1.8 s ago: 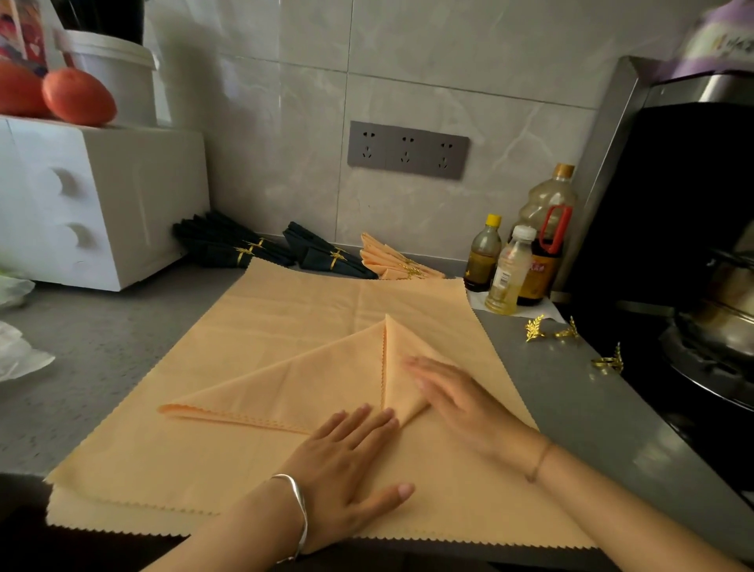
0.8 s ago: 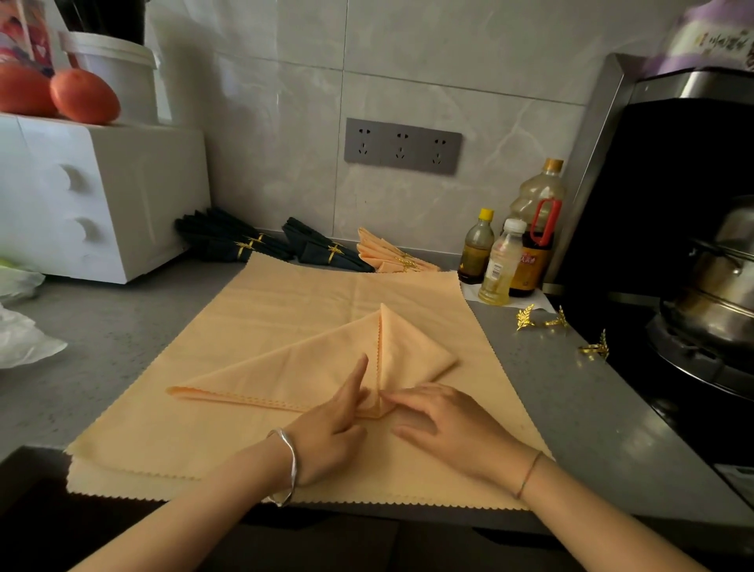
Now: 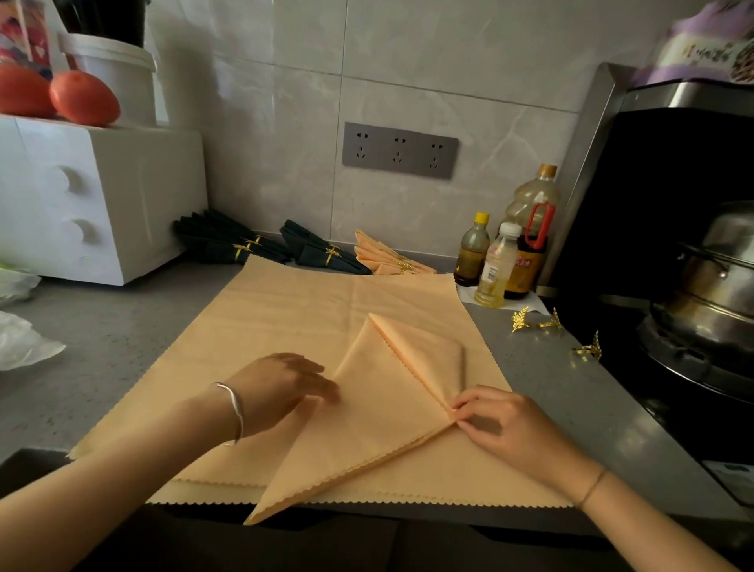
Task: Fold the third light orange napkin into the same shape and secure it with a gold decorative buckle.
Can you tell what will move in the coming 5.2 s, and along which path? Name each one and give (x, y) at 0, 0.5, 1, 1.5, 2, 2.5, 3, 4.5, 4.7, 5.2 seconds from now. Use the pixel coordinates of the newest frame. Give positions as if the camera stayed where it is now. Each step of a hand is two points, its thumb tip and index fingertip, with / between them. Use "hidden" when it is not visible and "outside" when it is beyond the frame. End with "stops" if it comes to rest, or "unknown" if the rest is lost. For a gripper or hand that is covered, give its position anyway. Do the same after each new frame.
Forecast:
light orange cloth napkin: (371, 407) (378, 402) (398, 369) (404, 368) (419, 380) (417, 373) (404, 369) (404, 362) stops
left hand: (309, 395)/(345, 393) (325, 394)/(327, 407) (339, 366)/(329, 378) (348, 342)/(347, 347) (380, 338)/(373, 313) (402, 382)/(390, 348) (399, 380)/(385, 346) (423, 394)/(412, 357) (414, 387)/(413, 354) (402, 378)/(406, 349)
right hand: (457, 424)/(445, 419) (448, 430)/(446, 432) (433, 412)/(452, 422) (451, 340)/(450, 336) (445, 340)/(455, 335) (446, 344)/(449, 336) (411, 375)/(396, 351) (455, 367)/(448, 363) (444, 361)/(449, 363) (437, 367)/(445, 366)

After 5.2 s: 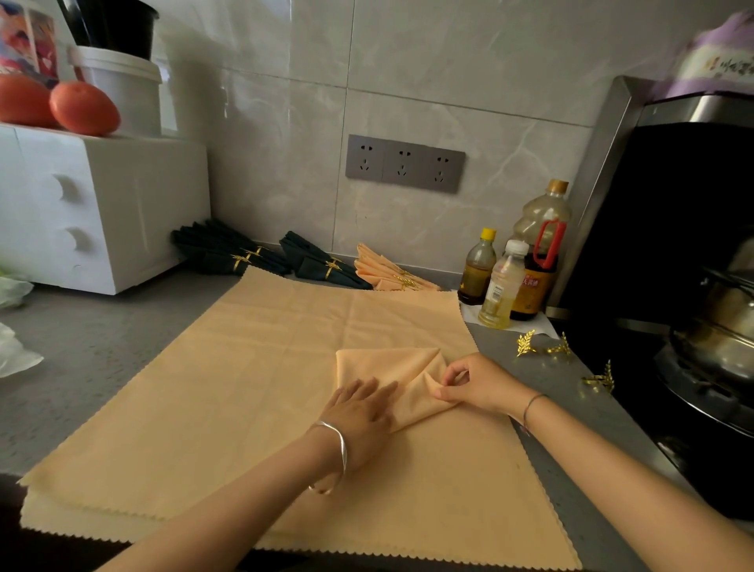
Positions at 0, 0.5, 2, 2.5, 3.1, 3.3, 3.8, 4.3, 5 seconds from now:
light orange cloth napkin: (395, 387) (391, 395) (436, 437) (441, 437) (435, 434) (437, 424) (435, 415) (436, 415) (424, 407)
left hand: (392, 405)/(398, 372) (362, 347)/(362, 346) (417, 411)/(424, 376) (421, 457)/(429, 399) (396, 493)/(403, 433) (401, 452)/(398, 432) (406, 392)/(394, 397) (411, 404)/(428, 364) (405, 399)/(423, 379)
right hand: (431, 393)/(440, 392) (429, 390)/(436, 379) (505, 452)/(480, 431) (489, 486)/(475, 451) (487, 488)/(478, 460) (478, 483)/(491, 467) (463, 435)/(468, 419) (462, 428)/(451, 406) (452, 419)/(417, 387)

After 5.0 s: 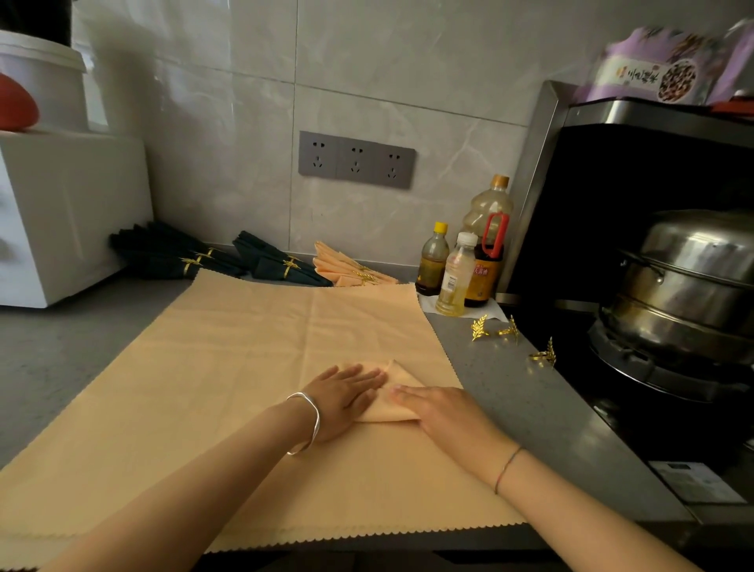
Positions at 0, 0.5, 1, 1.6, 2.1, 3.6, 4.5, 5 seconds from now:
light orange cloth napkin: (390, 395) (409, 363) (398, 415) (398, 419) (399, 407) (434, 380) (430, 349) (435, 355)
gold leaf napkin buckle: (544, 355) (544, 355) (544, 355) (544, 355) (544, 355) (544, 355) (512, 350) (460, 359)
left hand: (371, 389)/(387, 368) (366, 371)/(366, 307) (386, 462)/(398, 396) (393, 460)/(398, 404) (378, 412)/(357, 407) (423, 376)/(436, 355) (428, 348)/(433, 327) (444, 357)/(446, 338)
right hand: (417, 403)/(383, 376) (414, 366)/(422, 373) (396, 419)/(398, 428) (428, 445)/(417, 423) (429, 428)/(425, 421) (491, 367)/(500, 374) (501, 364)/(508, 336) (450, 376)/(450, 342)

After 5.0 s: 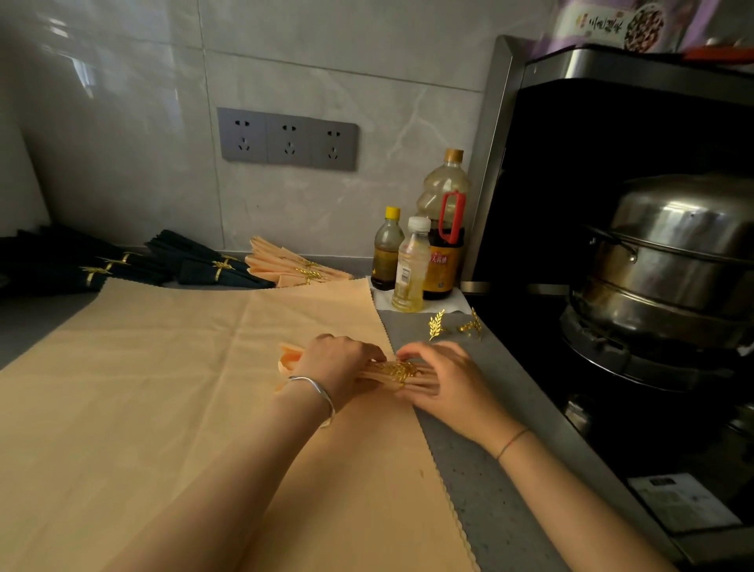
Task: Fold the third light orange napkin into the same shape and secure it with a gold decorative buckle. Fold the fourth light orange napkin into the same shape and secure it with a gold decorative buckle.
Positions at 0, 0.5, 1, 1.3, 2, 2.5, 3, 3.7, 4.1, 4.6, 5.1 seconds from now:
light orange cloth napkin: (368, 372) (356, 376) (368, 370) (347, 365) (100, 277) outside outside stops
gold leaf napkin buckle: (401, 372) (388, 376) (384, 370) (377, 371) (184, 287) (62, 284) (59, 291) stops
light orange cloth napkin: (198, 419) (198, 419) (198, 419) (198, 419) (198, 419) (198, 419) (198, 419) (261, 412) (247, 395) (219, 383) (160, 437)
light orange cloth napkin: hidden hidden hidden hidden hidden hidden hidden (282, 419) (268, 404) (241, 394) (215, 430)
left hand: (387, 368)/(391, 343) (397, 376)/(404, 341) (384, 376)/(391, 336) (312, 364)/(317, 299) (47, 342)/(22, 319) (51, 344)/(20, 326) (98, 348)/(99, 324) (153, 332)/(121, 318) (141, 300)/(136, 292) (108, 311)/(59, 289) (160, 501)/(215, 398)
right hand: (392, 392)/(392, 350) (400, 377)/(402, 371) (408, 378)/(411, 368) (374, 398)/(377, 350) (163, 302)/(177, 278) (42, 291)/(61, 277) (188, 311)/(194, 297) (288, 327)/(323, 304) (302, 307)/(309, 308) (262, 300)/(268, 282) (261, 457)/(273, 402)

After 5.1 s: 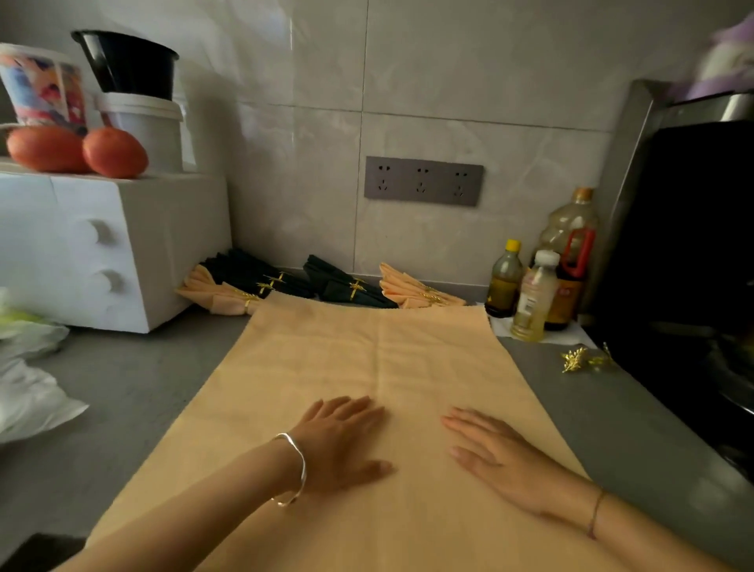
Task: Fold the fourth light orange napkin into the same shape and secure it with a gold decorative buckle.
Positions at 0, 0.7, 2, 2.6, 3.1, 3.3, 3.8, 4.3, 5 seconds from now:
light orange cloth napkin: (365, 425) (373, 437) (417, 435) (406, 419) (406, 415) (409, 411) (406, 407) stops
left hand: (389, 473)/(388, 400) outside/(408, 496) (302, 360)/(298, 360) (301, 343)/(296, 340) (302, 341)/(294, 330) (339, 352)/(333, 326) (378, 416)/(378, 383) (358, 414)/(343, 379) (298, 396)/(276, 369)
right hand: (456, 452)/(434, 410) outside/(435, 536) (532, 384)/(536, 391) (489, 359)/(492, 362) (488, 353)/(490, 346) (473, 352)/(470, 339) (386, 403)/(376, 378) (457, 417)/(456, 386) (488, 393)/(495, 378)

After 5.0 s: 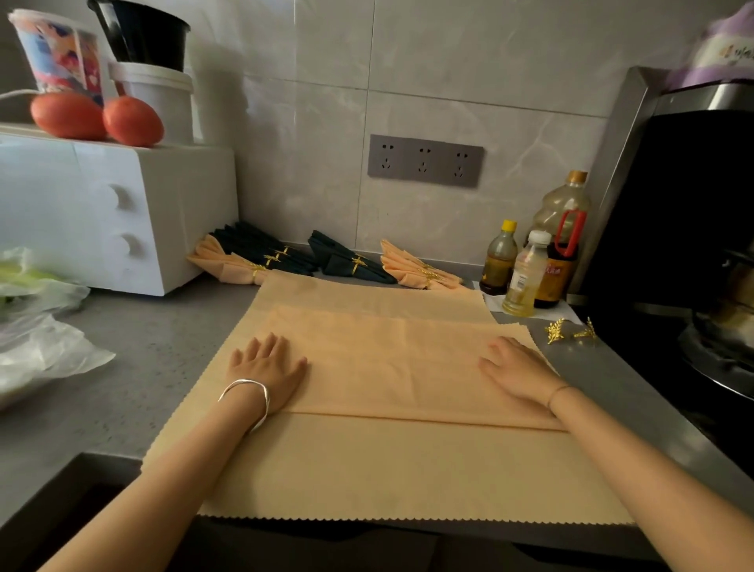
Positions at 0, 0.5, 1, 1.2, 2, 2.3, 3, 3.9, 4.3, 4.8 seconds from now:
light orange cloth napkin: (398, 367) (394, 369) (406, 369) (398, 369) (417, 373) stops
left hand: (305, 354)/(284, 331) (304, 352)/(284, 328) (293, 338)/(258, 312) (277, 322)/(251, 302) (323, 384)/(316, 354) (333, 363)/(329, 341) (339, 360)/(335, 333) (387, 357)/(374, 331) (406, 361)/(387, 334) (408, 361)/(399, 337)
right hand: (478, 358)/(486, 346) (363, 309)/(384, 303) (284, 310)/(283, 305) (320, 316)/(320, 316) (404, 406)/(392, 402) (403, 401)/(395, 407) (340, 352)/(336, 333) (434, 334)/(444, 318) (437, 328)/(458, 322) (490, 321)/(488, 327)

